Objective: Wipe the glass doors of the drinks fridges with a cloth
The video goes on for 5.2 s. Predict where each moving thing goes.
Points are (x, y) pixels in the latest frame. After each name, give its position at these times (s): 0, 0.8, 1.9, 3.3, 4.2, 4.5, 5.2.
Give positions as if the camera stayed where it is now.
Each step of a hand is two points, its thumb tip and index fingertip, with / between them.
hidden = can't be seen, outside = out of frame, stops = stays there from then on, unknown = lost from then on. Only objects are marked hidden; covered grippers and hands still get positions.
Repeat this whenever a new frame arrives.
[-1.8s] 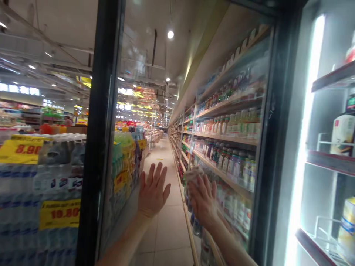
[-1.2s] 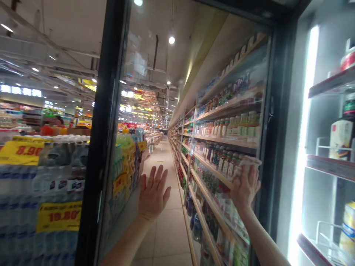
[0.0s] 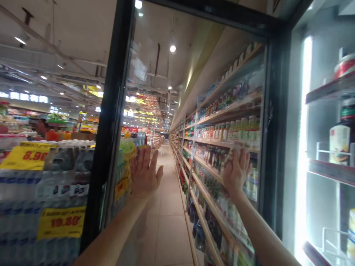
small beige cleaning cloth: (236, 152) (237, 150) (247, 136) (204, 123) (158, 160) (157, 156) (216, 165)
left hand: (159, 167)/(156, 151) (160, 167)/(156, 151) (159, 165)/(156, 149) (163, 147)/(161, 130) (141, 143)/(137, 125) (135, 150)/(135, 132) (144, 184)/(141, 165)
right hand: (223, 165)/(228, 152) (227, 161)/(232, 147) (231, 146)/(236, 135) (206, 136)/(203, 126) (166, 172)/(156, 162) (164, 174)/(154, 163) (208, 180)/(213, 165)

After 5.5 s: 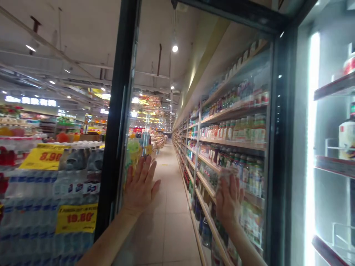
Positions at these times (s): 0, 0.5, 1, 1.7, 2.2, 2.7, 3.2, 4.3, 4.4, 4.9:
small beige cleaning cloth: (228, 177) (223, 183) (205, 189) (208, 186) (243, 170) (242, 151) (205, 136) (133, 122) (140, 128) (162, 63)
left hand: (157, 179)/(155, 162) (166, 199)/(165, 182) (165, 197)/(163, 180) (166, 195)/(164, 179) (165, 194)/(164, 178) (163, 193)/(164, 177) (161, 166)/(155, 148) (133, 144)/(127, 121) (137, 139)/(129, 115) (149, 125)/(138, 103)
right hand: (215, 195)/(218, 182) (218, 200)/(218, 188) (214, 205)/(208, 195) (219, 198)/(212, 189) (228, 186)/(233, 173) (235, 164)/(237, 151) (211, 144)/(206, 133) (136, 142)/(126, 127) (136, 149)/(122, 135) (158, 87)/(156, 76)

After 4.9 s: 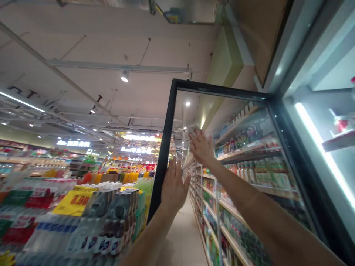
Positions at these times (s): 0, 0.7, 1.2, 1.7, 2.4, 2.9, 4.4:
small beige cleaning cloth: (194, 132) (250, 144) (259, 151) (228, 156) (212, 161) (228, 157) (201, 168)
left hand: (188, 178)/(180, 161) (191, 174)/(186, 159) (199, 167)/(191, 152) (198, 168)/(190, 153) (195, 168)/(189, 155) (232, 156)/(227, 147) (201, 184)/(205, 169)
right hand: (191, 147)/(189, 138) (239, 154)/(238, 145) (262, 159)/(261, 151) (239, 167)/(231, 158) (222, 169)/(215, 159) (228, 174)/(226, 157) (240, 169)/(238, 160)

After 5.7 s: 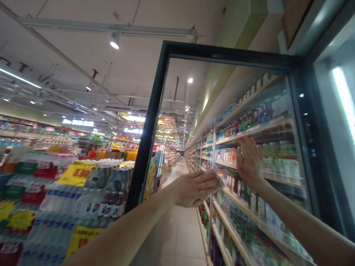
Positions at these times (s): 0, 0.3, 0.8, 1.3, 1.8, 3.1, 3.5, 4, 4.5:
small beige cleaning cloth: (215, 181) (226, 181) (205, 133) (217, 157) (161, 145) (193, 206) (160, 179) (186, 196) (193, 167)
left hand: (203, 189)/(216, 178) (214, 187)/(226, 174) (218, 156)/(218, 141) (210, 162)/(214, 145) (177, 166)/(172, 150) (187, 221)/(194, 201) (173, 205)/(172, 187) (185, 211)/(190, 193) (195, 184)/(197, 165)
right hand: (238, 152)/(237, 141) (241, 151)/(238, 140) (250, 153)/(248, 138) (239, 154)/(237, 141) (230, 155)/(232, 145) stops

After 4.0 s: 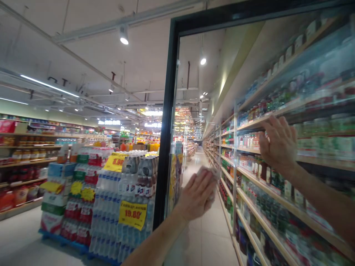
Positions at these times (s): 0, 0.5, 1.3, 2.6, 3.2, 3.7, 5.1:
small beige cleaning cloth: (208, 177) (214, 148) (185, 121) (224, 155) (208, 129) (217, 143) (219, 130)
left hand: (209, 190)/(212, 173) (217, 165)/(218, 146) (206, 140)/(200, 124) (225, 179)/(228, 161) (221, 156)/(221, 138) (217, 161)/(222, 144) (200, 154)/(188, 138)
right hand: (258, 134)/(260, 122) (259, 134)/(259, 122) (270, 136)/(268, 120) (269, 136)/(266, 122) (273, 135)/(271, 121) (274, 135)/(270, 122) (223, 146)/(215, 135)

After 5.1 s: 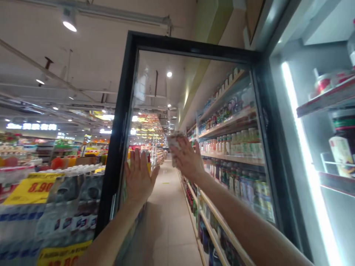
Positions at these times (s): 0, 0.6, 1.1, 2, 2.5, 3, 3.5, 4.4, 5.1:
small beige cleaning cloth: (176, 142) (221, 149) (241, 156) (207, 170) (179, 188) (235, 180) (202, 174) (208, 169) (216, 152)
left hand: (158, 167)/(145, 151) (160, 178)/(153, 162) (162, 183)/(154, 167) (163, 206)/(160, 188) (162, 204)/(160, 187) (163, 205)/(160, 187) (160, 203)/(159, 187) (161, 201)/(160, 185) (172, 167)/(161, 148)
right hand: (180, 157)/(173, 147) (215, 163)/(213, 149) (222, 166)/(227, 154) (206, 189)/(206, 173) (187, 204)/(182, 191) (217, 194)/(220, 178) (205, 197)/(202, 182) (211, 184)/(204, 173) (224, 161)/(219, 151)

